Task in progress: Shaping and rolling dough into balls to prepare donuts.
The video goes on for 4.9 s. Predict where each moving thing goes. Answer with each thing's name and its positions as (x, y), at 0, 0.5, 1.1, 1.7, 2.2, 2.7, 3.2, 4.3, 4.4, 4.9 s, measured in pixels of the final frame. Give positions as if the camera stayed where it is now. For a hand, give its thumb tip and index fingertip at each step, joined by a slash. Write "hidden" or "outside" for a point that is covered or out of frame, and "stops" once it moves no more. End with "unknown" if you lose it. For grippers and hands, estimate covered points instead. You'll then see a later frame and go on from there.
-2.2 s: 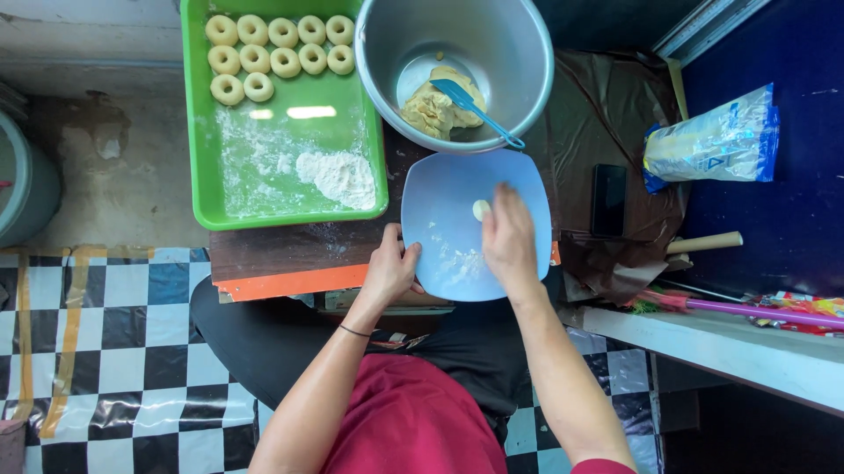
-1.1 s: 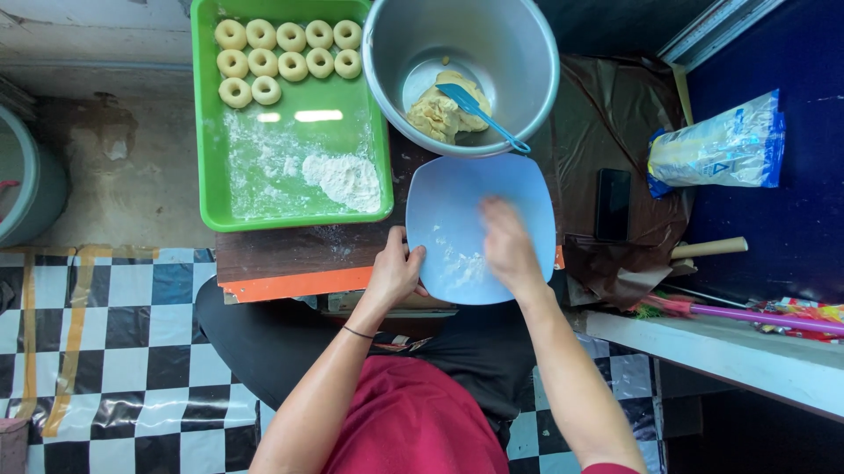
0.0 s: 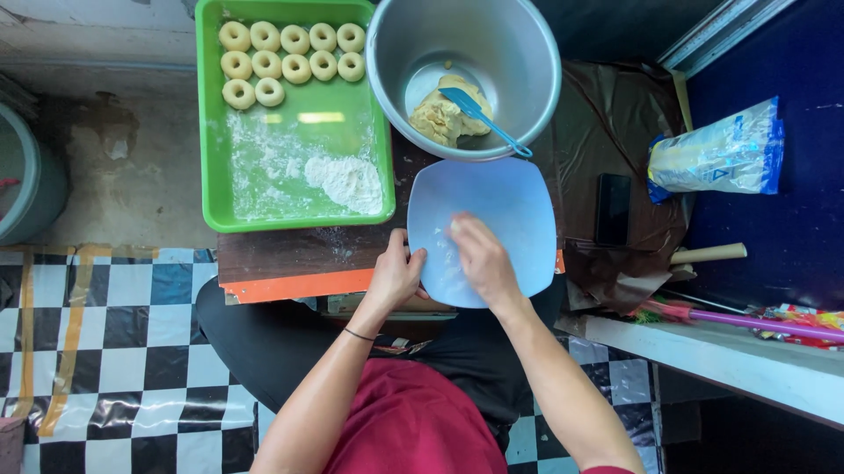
small pale dough ball: (498, 209) (487, 214) (500, 210) (514, 206) (454, 228) (487, 212) stops
right hand: (453, 238)/(445, 226) (497, 213)/(500, 186) (469, 238)/(471, 207) (510, 215)/(518, 189) (457, 239)/(444, 222) (484, 215)/(494, 200) (483, 226)/(488, 200) (491, 225)/(493, 202) (496, 215)/(508, 192) (487, 218)/(474, 199)

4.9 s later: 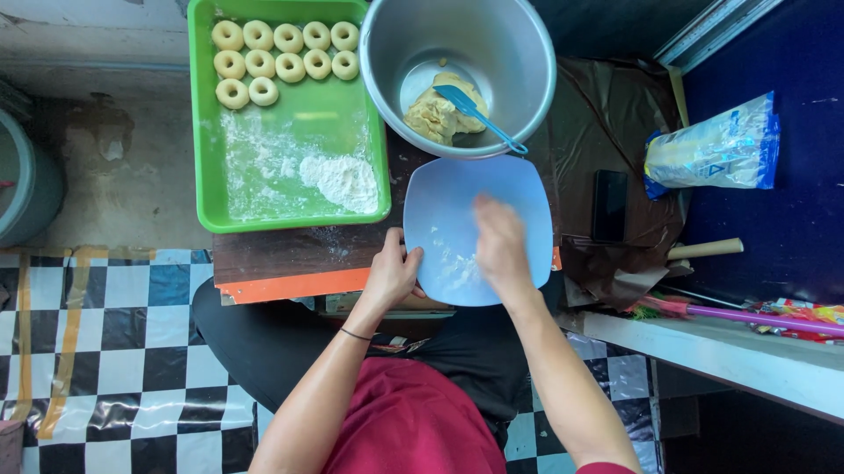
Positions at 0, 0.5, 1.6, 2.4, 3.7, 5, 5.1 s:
right hand: (484, 216)/(470, 198) (479, 216)/(497, 180) (502, 226)/(479, 202) (485, 230)/(461, 214) (485, 243)/(465, 212) (497, 240)/(477, 222) (487, 237)/(467, 219)

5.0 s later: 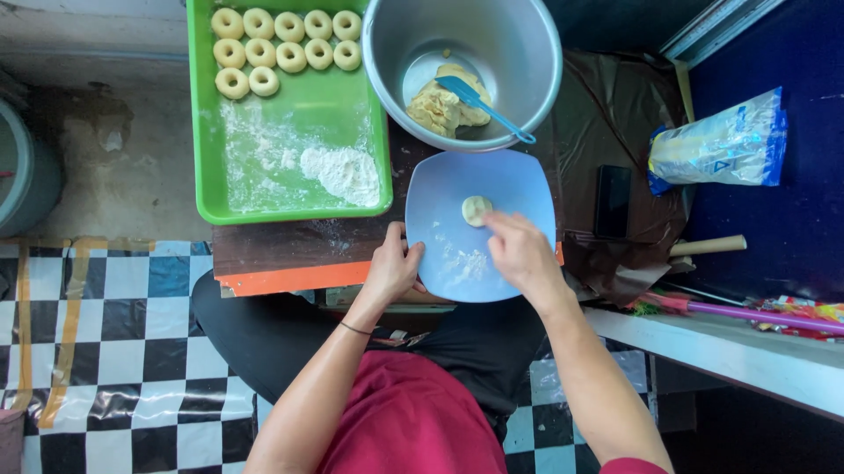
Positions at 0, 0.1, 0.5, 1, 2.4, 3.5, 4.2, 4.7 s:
small pale dough ball: (476, 211) (475, 212) (474, 210) (473, 210) (488, 197) (476, 211) stops
right hand: (499, 236)/(480, 218) (490, 234)/(469, 216) (497, 218)/(479, 197) (490, 224)/(471, 203) (496, 197)/(494, 188) (506, 229)/(489, 201) (489, 235)/(469, 214) (493, 237)/(476, 217)

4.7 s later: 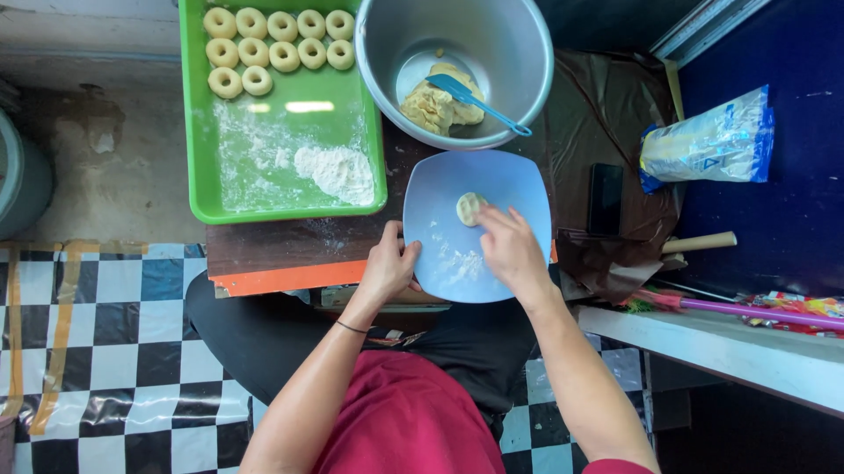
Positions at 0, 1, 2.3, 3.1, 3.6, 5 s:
left hand: (414, 243)/(410, 234) (413, 242)/(407, 230) (425, 200)/(483, 176) (444, 208)/(497, 179) (441, 209)/(490, 188) (472, 235)/(511, 199)
right hand: (490, 233)/(473, 213) (478, 213)/(477, 191) (421, 335)/(430, 213) (429, 349)/(455, 223) (432, 347)/(455, 226) (445, 327)/(468, 213)

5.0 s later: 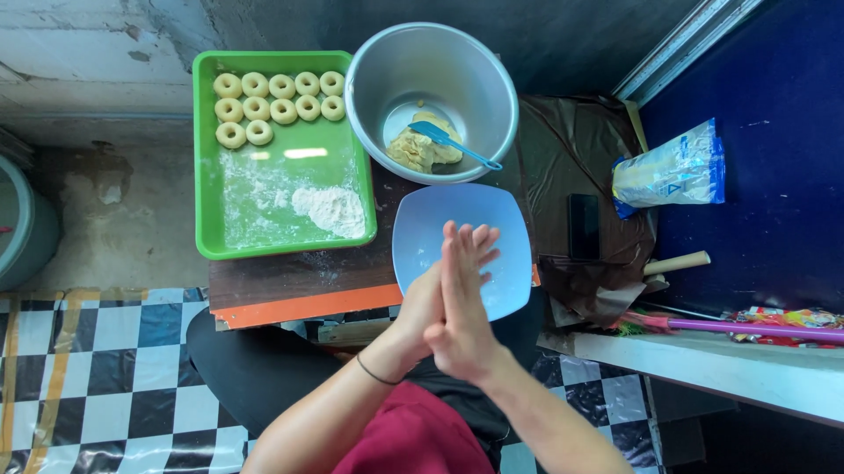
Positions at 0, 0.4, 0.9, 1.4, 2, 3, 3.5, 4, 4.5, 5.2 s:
left hand: (450, 258)/(484, 227) (475, 287)/(495, 266) (472, 294)/(493, 254) (498, 284)/(520, 262) (477, 284)/(500, 237) (457, 278)/(481, 233) (484, 263)/(487, 266) (486, 275)/(503, 248) (496, 281)/(502, 238) (491, 274)/(520, 250)
right hand: (427, 339)/(445, 239) (477, 291)/(501, 199) (464, 303)/(485, 209) (421, 333)/(446, 238) (457, 306)/(482, 214) (410, 344)/(427, 252) (484, 328)/(492, 218) (530, 293)/(537, 197) (510, 305)/(532, 207) (485, 317)/(505, 215)

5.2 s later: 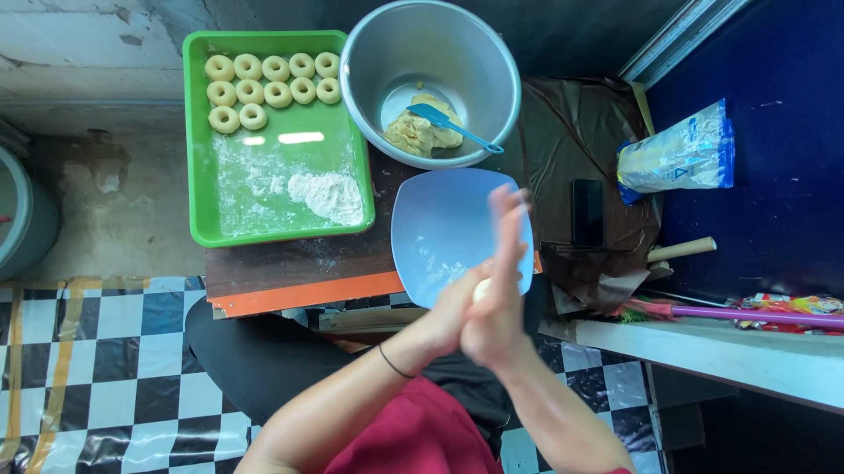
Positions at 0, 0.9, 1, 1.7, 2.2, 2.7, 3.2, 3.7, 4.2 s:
small pale dough ball: (483, 291) hidden hidden (487, 264) (483, 272) (477, 268) stops
left hand: (495, 261)/(525, 236) (445, 317)/(509, 242) (466, 291)/(513, 251) (440, 247)/(455, 220) (470, 276)/(472, 262) (469, 270)/(468, 256) (468, 274)/(463, 249) (473, 274)/(473, 263) (468, 267)/(475, 267)
right hand: (489, 307)/(511, 200) (427, 324)/(437, 239) (424, 295)/(443, 226) (484, 278)/(491, 241) (474, 290)/(493, 258) (472, 287)/(488, 252) (463, 290)/(479, 258) (462, 283)/(478, 257) (462, 280)/(476, 256)

